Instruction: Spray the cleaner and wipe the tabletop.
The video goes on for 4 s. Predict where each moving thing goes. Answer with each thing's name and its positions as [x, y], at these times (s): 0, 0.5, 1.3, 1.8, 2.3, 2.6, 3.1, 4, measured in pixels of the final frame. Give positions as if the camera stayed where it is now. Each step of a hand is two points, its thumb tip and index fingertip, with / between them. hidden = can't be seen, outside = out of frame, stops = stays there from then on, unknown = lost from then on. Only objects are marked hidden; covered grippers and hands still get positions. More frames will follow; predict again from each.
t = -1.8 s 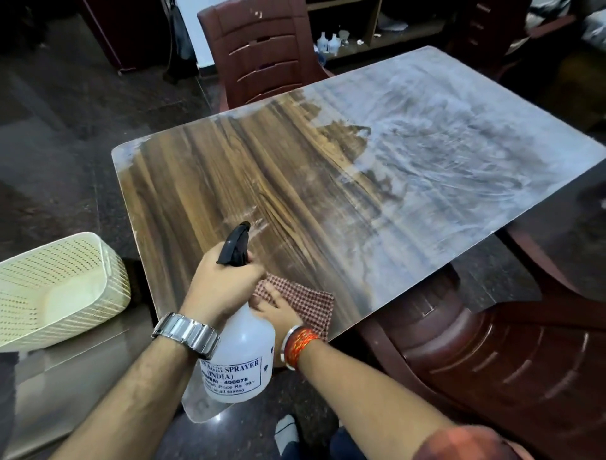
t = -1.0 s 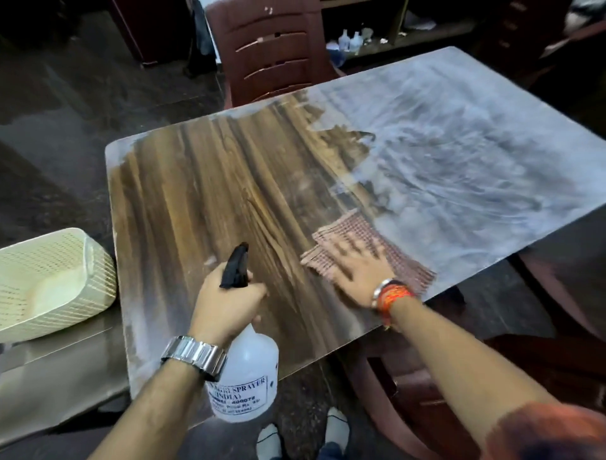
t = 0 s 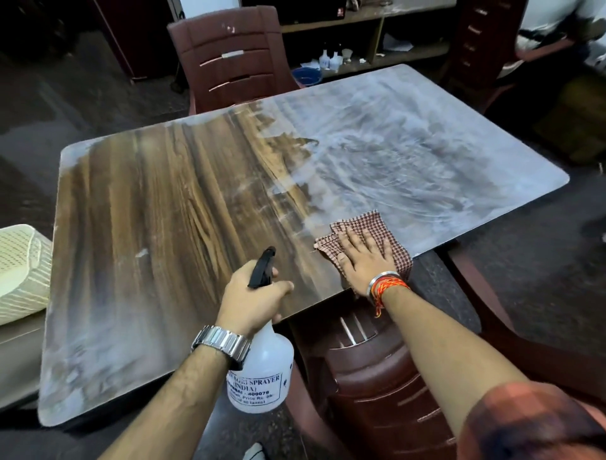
white spray bottle with black trigger: [260, 349] [388, 317] [436, 259] [495, 230] [471, 213] [459, 213] [445, 219] [408, 230]
red and white checkered cloth: [364, 248] [398, 239] [437, 214] [489, 184] [486, 183] [442, 176] [389, 215] [353, 227]
left hand: [289, 283]/[277, 277] [395, 251]/[379, 252] [419, 213]/[421, 211] [474, 189]/[473, 187] [445, 177]/[447, 175] [429, 180]/[427, 180] [404, 195]/[398, 202] [361, 214]/[362, 222]
right hand: [342, 253]/[342, 231] [380, 251]/[371, 229] [417, 228]/[400, 210] [472, 194]/[455, 178] [470, 193]/[454, 177] [424, 185]/[406, 171] [423, 251]/[390, 256] [369, 257]/[342, 262]

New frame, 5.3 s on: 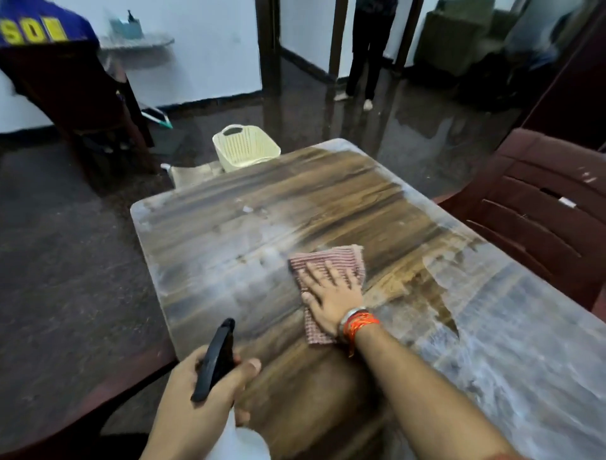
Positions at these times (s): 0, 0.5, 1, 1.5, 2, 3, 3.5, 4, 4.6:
white spray bottle with black trigger: hidden [311, 444] outside hidden hidden hidden hidden hidden outside
red and white checkered cloth: hidden [368, 381] outside outside outside outside outside outside outside

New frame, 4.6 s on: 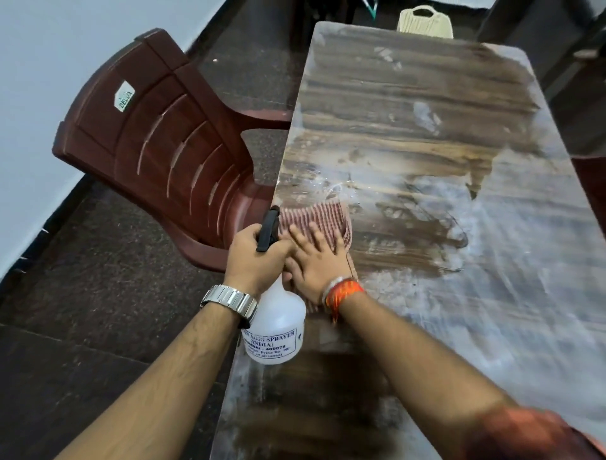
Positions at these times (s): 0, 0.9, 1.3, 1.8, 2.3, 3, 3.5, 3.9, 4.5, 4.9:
white spray bottle with black trigger: [275, 306] [409, 397] outside outside outside outside outside outside outside outside
red and white checkered cloth: [317, 238] [400, 353] [555, 396] [448, 456] outside outside outside outside outside [459, 412]
left hand: [293, 244]/[284, 244] [424, 311]/[416, 317] [454, 379]/[456, 393] outside outside outside outside outside outside [451, 400]/[447, 400]
right hand: [290, 255]/[286, 227] [369, 424]/[348, 369] [516, 399]/[516, 360] outside outside outside outside outside outside/[599, 441] outside/[453, 417]

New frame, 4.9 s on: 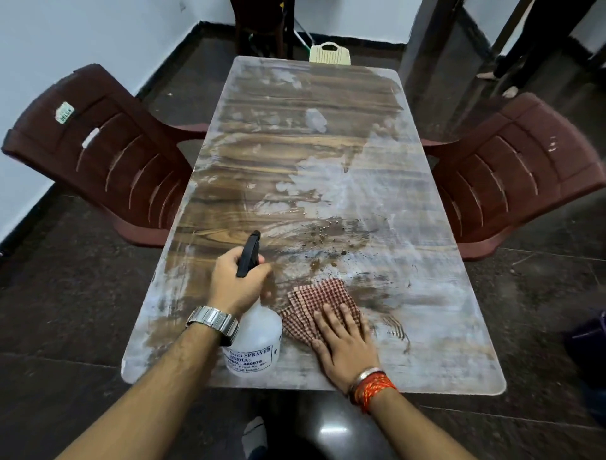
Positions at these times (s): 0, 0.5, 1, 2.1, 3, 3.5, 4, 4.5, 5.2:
white spray bottle with black trigger: [254, 321] [263, 261] [274, 255] [247, 303] [340, 312] [373, 269] [406, 244] [418, 236] [438, 231]
red and white checkered cloth: [318, 309] [298, 240] [317, 243] [400, 337] [457, 343] [395, 292] [416, 246] [423, 238] [408, 228]
left hand: [270, 268]/[265, 266] [275, 220]/[271, 215] [285, 213]/[279, 211] [271, 254]/[268, 247] [368, 265]/[365, 258] [396, 225]/[386, 221] [411, 205]/[407, 205] [412, 191]/[405, 197] [414, 192]/[416, 193]
right hand: [315, 340]/[317, 316] [300, 259]/[297, 239] [310, 266]/[316, 241] [377, 362]/[391, 337] [432, 358]/[446, 340] [370, 322]/[375, 301] [410, 276]/[405, 256] [421, 282]/[415, 245] [429, 268]/[406, 247]

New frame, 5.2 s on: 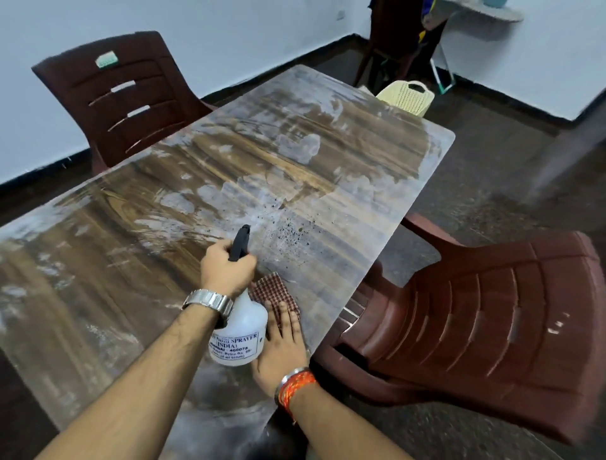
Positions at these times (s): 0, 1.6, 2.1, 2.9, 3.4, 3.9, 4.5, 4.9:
white spray bottle with black trigger: [239, 316] [208, 219] [202, 213] [190, 201] [203, 239] [206, 293] [109, 451] outside
red and white checkered cloth: [274, 299] [251, 201] [233, 237] [196, 308] [308, 203] [234, 354] outside [208, 348]
left hand: [253, 257]/[246, 258] [216, 170]/[209, 173] unknown
right hand: [250, 354]/[256, 316] [252, 217]/[244, 200] unknown

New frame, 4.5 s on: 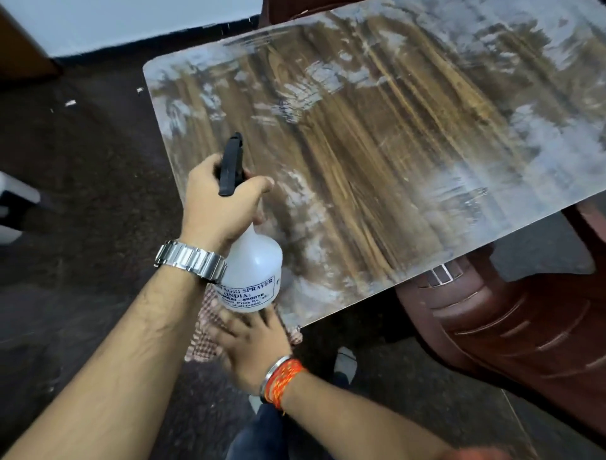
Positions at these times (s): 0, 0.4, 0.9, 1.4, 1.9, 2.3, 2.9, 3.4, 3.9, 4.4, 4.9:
white spray bottle with black trigger: [247, 248] [191, 290] [181, 269] [190, 244] [209, 268] [325, 252] [503, 177] [525, 140] [553, 143] outside outside
red and white checkered cloth: [220, 327] [318, 227] [255, 250] [249, 162] [332, 171] [353, 240] [535, 160] [602, 119] [509, 180] outside outside
left hand: [270, 180]/[248, 181] [215, 216]/[194, 217] [201, 198]/[182, 203] [204, 176]/[187, 184] [239, 195]/[219, 201] [374, 185]/[350, 183] [547, 129]/[520, 129] [572, 103]/[544, 101] outside/[575, 107] outside outside
right hand: [224, 352]/[213, 322] [299, 257]/[305, 236] [230, 302]/[228, 270] [238, 188]/[236, 164] [311, 196]/[315, 172] [338, 280]/[331, 253] [511, 179]/[512, 154] [588, 127]/[596, 109] [474, 213]/[469, 189] outside outside

